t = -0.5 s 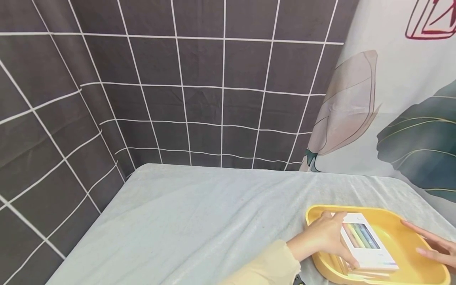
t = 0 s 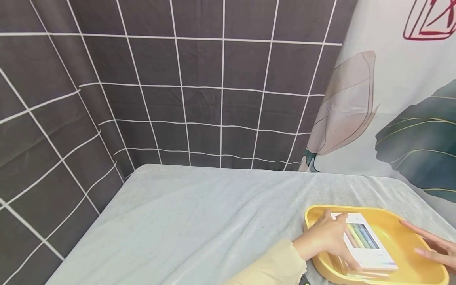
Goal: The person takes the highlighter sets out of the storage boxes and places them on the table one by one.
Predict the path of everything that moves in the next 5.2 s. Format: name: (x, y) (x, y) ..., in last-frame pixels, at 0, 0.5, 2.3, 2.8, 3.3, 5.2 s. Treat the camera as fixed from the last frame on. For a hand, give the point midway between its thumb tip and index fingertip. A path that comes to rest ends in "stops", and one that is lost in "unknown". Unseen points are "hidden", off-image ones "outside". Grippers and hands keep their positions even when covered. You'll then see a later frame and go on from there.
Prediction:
white box of pastel highlighters: (363, 240) (364, 240) (357, 237) (359, 235) (363, 235) (322, 214)
left hand: (360, 241) (361, 245) (357, 257) (361, 240) (362, 238) (319, 219)

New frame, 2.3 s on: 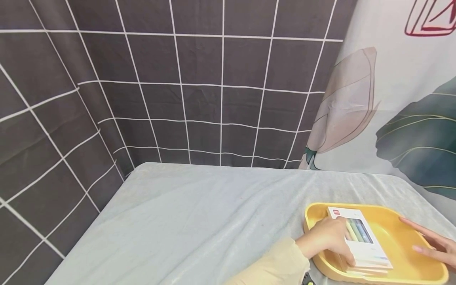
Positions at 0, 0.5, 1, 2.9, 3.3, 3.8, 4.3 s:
white box of pastel highlighters: (357, 234) (359, 233) (363, 233) (322, 212) (311, 207) (301, 205) (292, 203)
left hand: (357, 255) (361, 237) (362, 236) (319, 217) (307, 213) (297, 211) (288, 208)

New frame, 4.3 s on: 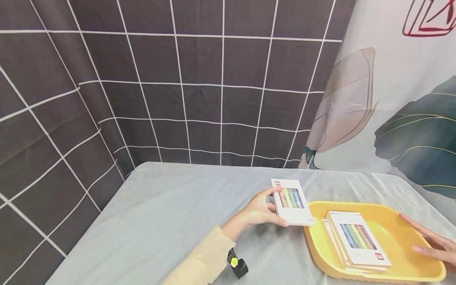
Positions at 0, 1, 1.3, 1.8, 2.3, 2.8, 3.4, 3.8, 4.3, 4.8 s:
white box of pastel highlighters: (292, 202) (268, 198) (261, 196) (249, 193) (238, 194) (229, 192) (218, 190) (211, 192) (208, 193) (205, 194)
left hand: (288, 207) (265, 204) (257, 201) (245, 199) (235, 200) (225, 199) (213, 197) (206, 198) (203, 198) (199, 199)

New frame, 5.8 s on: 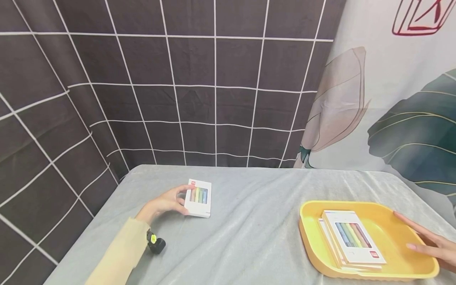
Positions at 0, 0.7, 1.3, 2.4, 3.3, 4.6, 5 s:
left hand: (193, 201) (192, 203) (191, 203) (190, 200) (195, 196) (215, 190) (221, 189)

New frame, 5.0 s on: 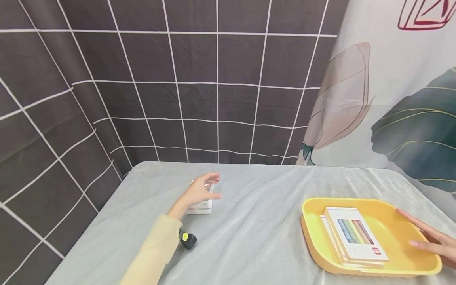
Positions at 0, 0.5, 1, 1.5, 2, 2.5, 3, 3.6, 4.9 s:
left hand: (223, 186) (233, 186) (239, 188) (245, 191) (254, 193) (263, 194) (271, 196) (281, 198) (310, 201)

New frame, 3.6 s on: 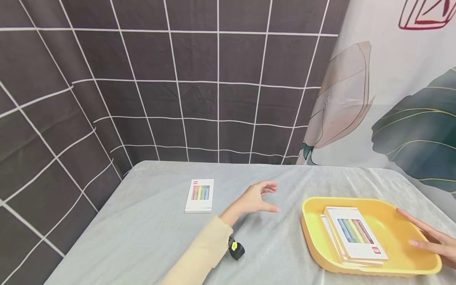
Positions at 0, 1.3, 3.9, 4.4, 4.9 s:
left hand: (281, 197) (310, 201) unknown

